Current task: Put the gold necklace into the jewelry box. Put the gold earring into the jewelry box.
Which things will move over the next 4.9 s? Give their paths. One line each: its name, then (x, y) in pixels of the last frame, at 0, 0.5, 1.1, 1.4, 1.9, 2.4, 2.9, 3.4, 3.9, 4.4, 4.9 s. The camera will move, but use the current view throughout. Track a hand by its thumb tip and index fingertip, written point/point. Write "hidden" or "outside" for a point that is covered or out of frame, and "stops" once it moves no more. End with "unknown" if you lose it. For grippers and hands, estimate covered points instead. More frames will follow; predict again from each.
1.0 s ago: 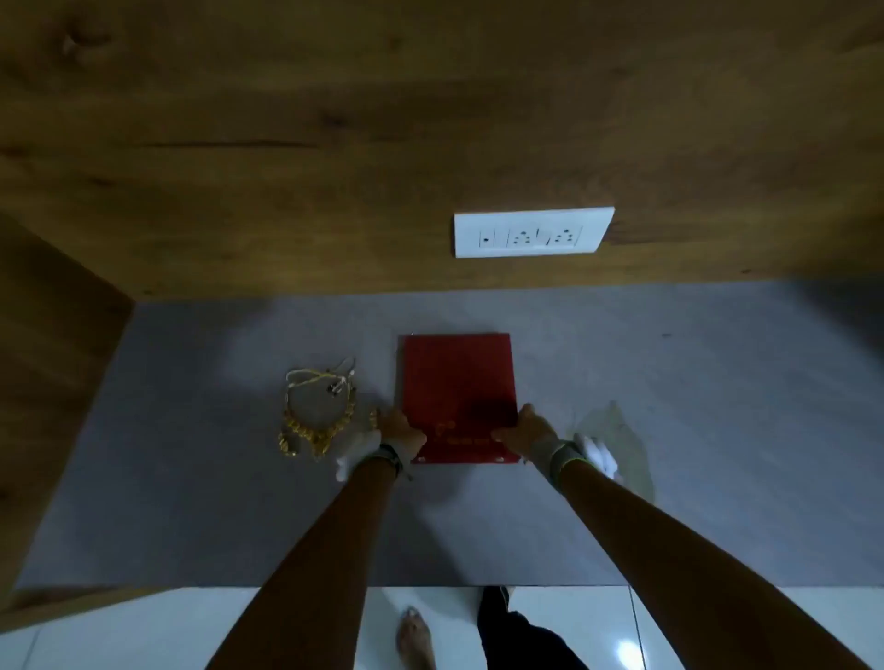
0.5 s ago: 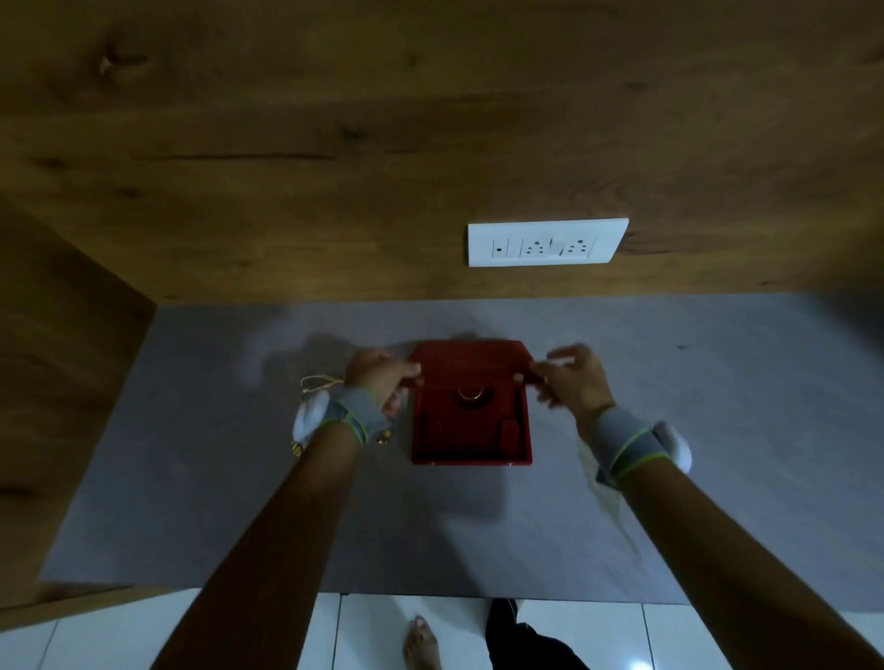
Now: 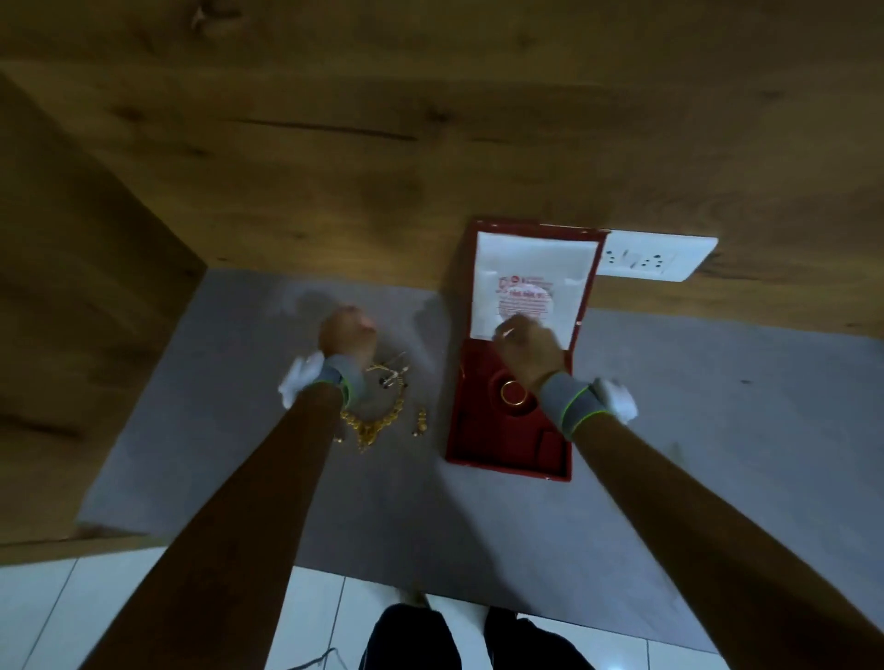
gold necklace: (374, 410) (345, 387) (368, 360) (497, 400) (512, 400) (509, 401) (509, 401) (509, 401) (509, 401) (509, 401) (515, 407)
gold earring: (338, 439) (338, 439) (338, 439) (338, 439) (338, 439) (372, 416) (407, 393) (469, 436) (471, 432) stops
gold earring: (420, 421) (420, 421) (420, 421) hidden hidden hidden hidden (556, 448) (559, 453) (555, 444) (555, 444)
left hand: (365, 333)/(369, 340) (337, 379)/(333, 378) (371, 344)/(364, 345) (469, 377)/(466, 377) (479, 375)/(464, 358) (334, 411)/(329, 397) (408, 390)/(408, 390) (468, 421)/(472, 421) (472, 409)/(475, 411) (463, 365)/(457, 348) (491, 363)/(488, 357)
right hand: (501, 336)/(504, 330) (396, 378)/(403, 378) (435, 351)/(438, 347) (551, 403)/(545, 394) (550, 375)/(556, 360) (411, 408)/(411, 391) (468, 385)/(470, 376) (555, 436)/(553, 432) (554, 441)/(553, 427) (563, 391)/(577, 389) (586, 282)/(604, 260)

